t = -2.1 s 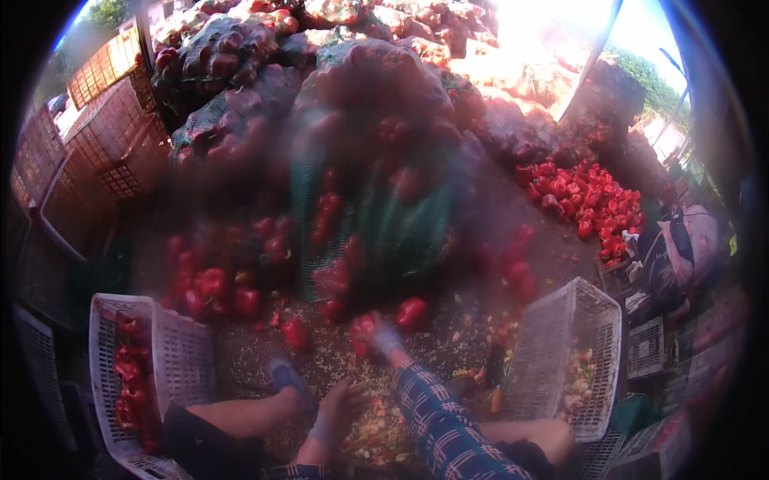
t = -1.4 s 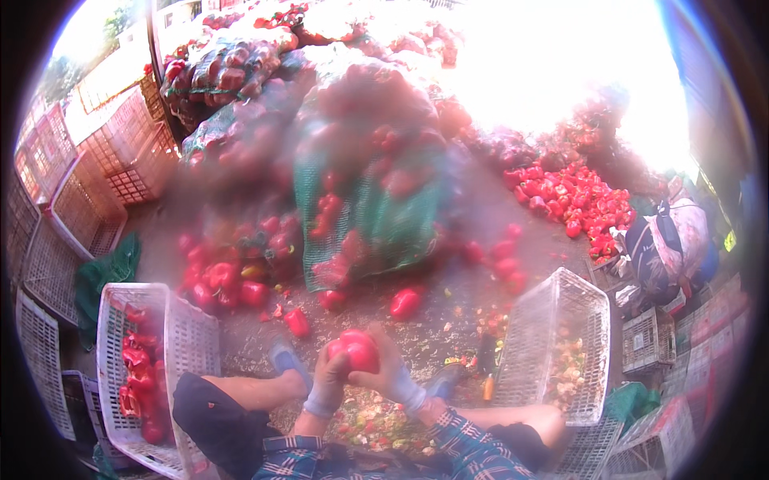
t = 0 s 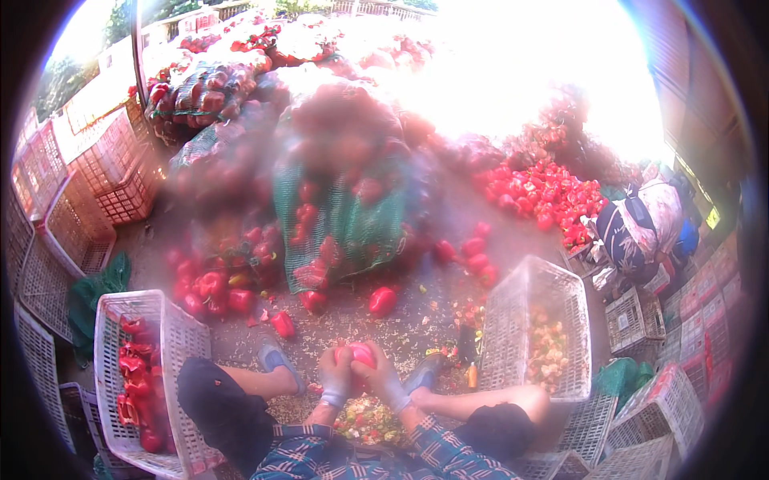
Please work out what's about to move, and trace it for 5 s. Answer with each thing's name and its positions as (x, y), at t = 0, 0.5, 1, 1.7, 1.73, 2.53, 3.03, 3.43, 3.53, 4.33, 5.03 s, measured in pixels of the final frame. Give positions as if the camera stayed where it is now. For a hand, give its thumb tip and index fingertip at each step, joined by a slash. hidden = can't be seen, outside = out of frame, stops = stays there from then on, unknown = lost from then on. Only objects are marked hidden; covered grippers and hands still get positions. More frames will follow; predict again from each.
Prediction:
red bell pepper: (361, 356) (355, 335) (357, 339) (318, 339) (313, 342) (358, 365) (365, 380) (359, 376) (348, 373) (334, 380) (354, 374)
left hand: (350, 349)/(346, 351) (348, 326)/(343, 330) (345, 321)/(342, 320) (295, 320)/(311, 318) (297, 320)/(311, 316) (368, 368)/(351, 331) (372, 379)/(365, 354) (363, 369)/(352, 353) (352, 367)/(345, 350) (327, 381)/(320, 365) (346, 381)/(343, 369)
right hand: (356, 363)/(368, 344) (358, 334)/(375, 321) (381, 323)/(379, 318) (336, 268)/(327, 239) (284, 268)/(285, 233) (370, 359)/(357, 343) (374, 384)/(375, 339) (375, 355)/(406, 329) (365, 354)/(388, 324) (339, 404)/(324, 339) (350, 389)/(351, 374)

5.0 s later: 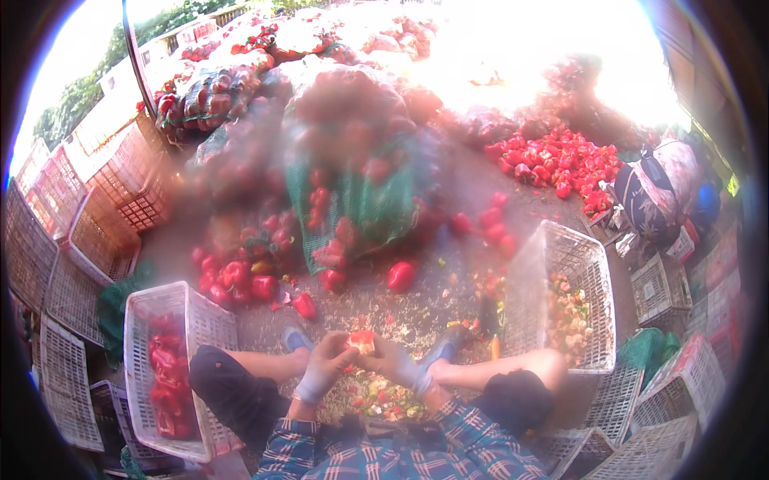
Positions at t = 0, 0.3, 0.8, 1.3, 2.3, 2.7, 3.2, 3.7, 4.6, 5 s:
red bell pepper: (361, 343) (357, 344) (351, 351) (139, 341) hidden hidden hidden hidden hidden hidden
red bell pepper: (401, 276) (401, 276) (401, 276) (401, 276) (399, 286) (373, 300) (340, 317) (348, 334) (368, 337) (353, 343)
left hand: (353, 350)/(350, 339) (352, 351)/(346, 345) (356, 348)/(349, 339) (143, 332)/(139, 324) (335, 345)/(330, 325) (341, 340)/(335, 332) (345, 321)/(329, 302) (358, 346)/(334, 319) (351, 327)/(367, 324) (335, 335)/(351, 334)
right hand: (356, 358)/(359, 343) (353, 359)/(370, 350) (358, 364)/(370, 353) (505, 292)/(501, 290) (402, 281)/(400, 275) (368, 311)/(379, 297) (347, 321)/(345, 299) (356, 331)/(348, 314) (444, 306)/(452, 306) (487, 345)/(499, 336)

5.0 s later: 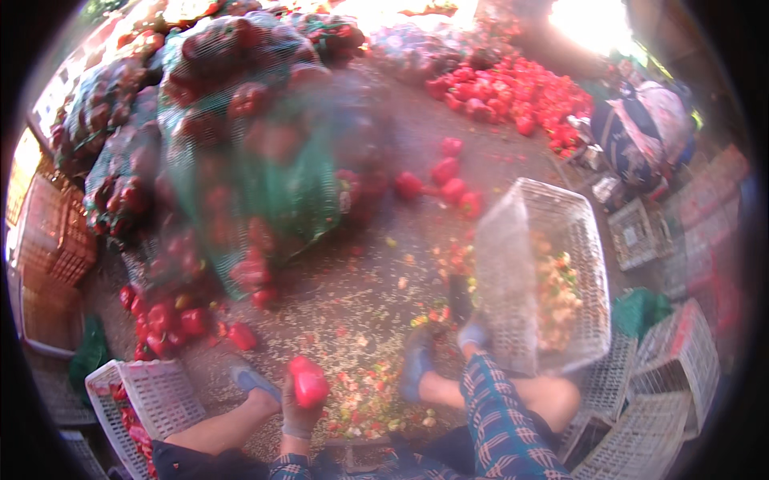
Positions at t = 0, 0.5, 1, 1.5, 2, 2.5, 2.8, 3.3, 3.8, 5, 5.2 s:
red bell pepper: (308, 382) (313, 369) (299, 374) (329, 365) (333, 321) (333, 321) (333, 321) (333, 321) (333, 321) hidden hidden
red bell pepper: (264, 296) (264, 296) (264, 296) (264, 296) (264, 296) (281, 304) (313, 331) (338, 347) (311, 352) stops
red bell pepper: (243, 336) (243, 336) (243, 336) (243, 336) (243, 336) (243, 336) (243, 336) (243, 336) (249, 325) (336, 333) (339, 336)
cleaver with orange handle: (461, 305) (476, 302) (318, 387) (345, 356) (380, 330) (362, 333) (343, 353) (358, 332) (372, 335) (354, 325) (351, 315)
left hand: (286, 375)/(304, 366) (297, 359)/(312, 350) (281, 363)/(294, 362) (312, 360)/(318, 353) (280, 295)/(267, 301) (276, 296)/(282, 295) (297, 321)/(315, 319) (323, 340)/(332, 327) (259, 322)/(240, 317) (322, 335)/(320, 324) (263, 314)/(260, 306)
right hand: (467, 326)/(479, 312) (470, 316)/(473, 310) (340, 405)/(344, 402) (365, 373)/(366, 369) (381, 359)/(387, 357) (365, 359)/(374, 355) (346, 364)/(343, 354) (371, 356)/(374, 352) (376, 362)/(383, 360) (352, 350)/(360, 347) (353, 343)/(362, 336)

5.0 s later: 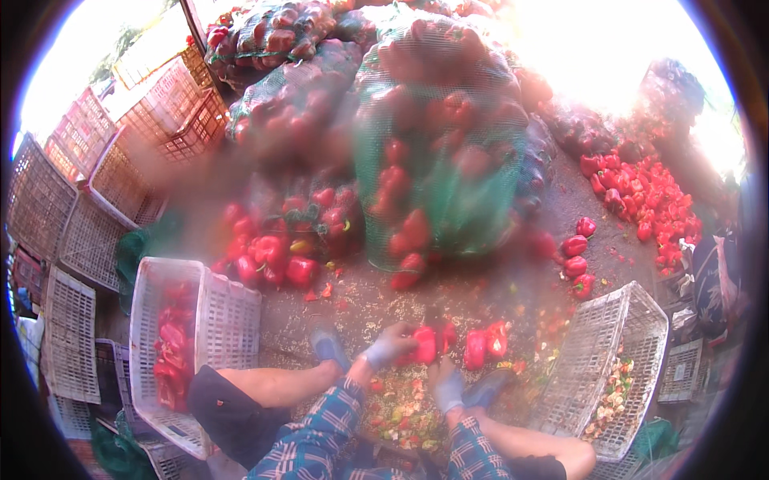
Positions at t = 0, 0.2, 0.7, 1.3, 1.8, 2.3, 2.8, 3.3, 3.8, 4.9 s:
red bell pepper: (302, 272) (302, 272) (307, 272) (380, 279) (415, 312) (429, 328) (447, 365) (424, 381) (357, 386) hidden
cleaver with orange handle: (441, 346) (443, 336) (464, 352) (463, 340) (468, 345) (468, 345) (468, 345) (468, 345) (468, 345) (461, 345)
left hand: (416, 343)/(417, 332) (367, 300)/(366, 292) (305, 275)/(295, 256) (381, 279)/(366, 269) (412, 324)/(400, 312) (428, 334)/(423, 311) (439, 373)/(434, 346) (404, 368)/(405, 347) (342, 363)/(359, 337) (420, 282)/(402, 265)
right hand: (434, 367)/(439, 368) (438, 361)/(445, 358) (458, 363)/(457, 365) (409, 338)/(423, 328) (418, 320)/(431, 311) (434, 341)/(457, 309) (456, 355)/(466, 345) (489, 352)/(490, 342) (481, 375)/(477, 359) (448, 371)/(458, 371)

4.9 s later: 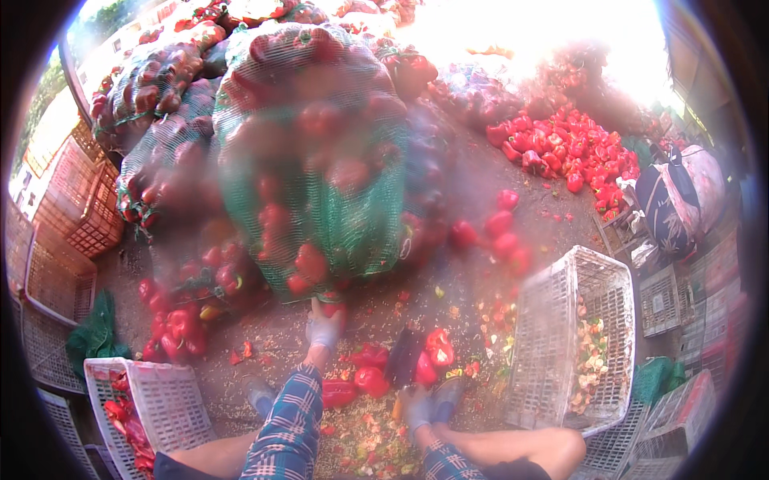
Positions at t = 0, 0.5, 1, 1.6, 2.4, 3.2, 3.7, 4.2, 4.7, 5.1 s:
red bell pepper: (330, 307) (338, 342) (341, 382) (356, 381) (339, 378) (339, 378) (339, 378) hidden hidden hidden
red bell pepper: (311, 262) (311, 262) (311, 262) (311, 262) (311, 262) (325, 361) (321, 350) (343, 379) (318, 371) (318, 371)
red bell pepper: hidden hidden hidden hidden hidden (307, 271) (307, 271) (307, 271) (307, 271) (319, 297)
cleaver with orange handle: (402, 362) (403, 361) (367, 414) (387, 358) (396, 362) (402, 372) (383, 376) (370, 380) (408, 368) (408, 367)
left hand: (338, 311)/(315, 297) (333, 339)/(333, 326) (335, 380)/(340, 370) (350, 379)/(335, 351) (295, 306)/(292, 299) (333, 374)/(340, 334) (314, 340)/(321, 332) (337, 372)/(344, 357) (307, 332)/(294, 320) (313, 280)/(311, 277)
right hand: (399, 391)/(412, 387) (402, 383)/(405, 379) (376, 428)/(380, 418) (389, 383)/(397, 379) (393, 389)/(395, 385) (401, 395)/(401, 396) (387, 396)/(391, 388) (376, 402)/(382, 398) (404, 394)/(403, 391) (403, 392)/(405, 392)

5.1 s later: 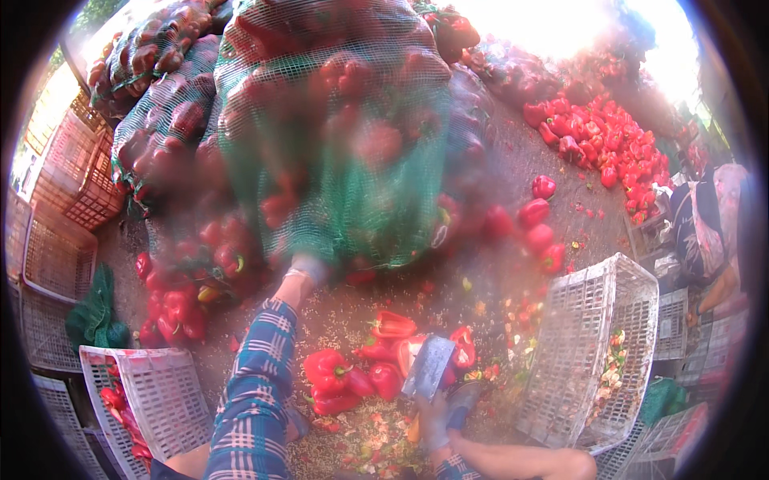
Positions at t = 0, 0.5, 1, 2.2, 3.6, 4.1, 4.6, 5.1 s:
red bell pepper: (334, 285) (351, 322) (351, 340) (368, 382) hidden hidden hidden hidden
red bell pepper: hidden (306, 285) (306, 285) (306, 285) (335, 403) (345, 400) (369, 422) (378, 469)
cleaver with orange handle: (428, 370) (428, 371) (404, 394) (421, 362) (387, 375) (504, 359) (498, 382) (498, 382)
left hand: (328, 261)/(326, 257) (354, 337)/(348, 301) (340, 329)/(361, 337) (309, 301)/(293, 294) (343, 386)/(346, 370) (330, 393)/(344, 360) (336, 387)/(378, 379) (368, 421)/(388, 415)
right hand: (418, 395)/(419, 394) (417, 395)/(417, 394) (404, 411)/(409, 400) (414, 387)/(412, 383) (393, 393)/(399, 380) (502, 365)/(504, 357) (387, 427)/(379, 416) (398, 470)/(379, 469)

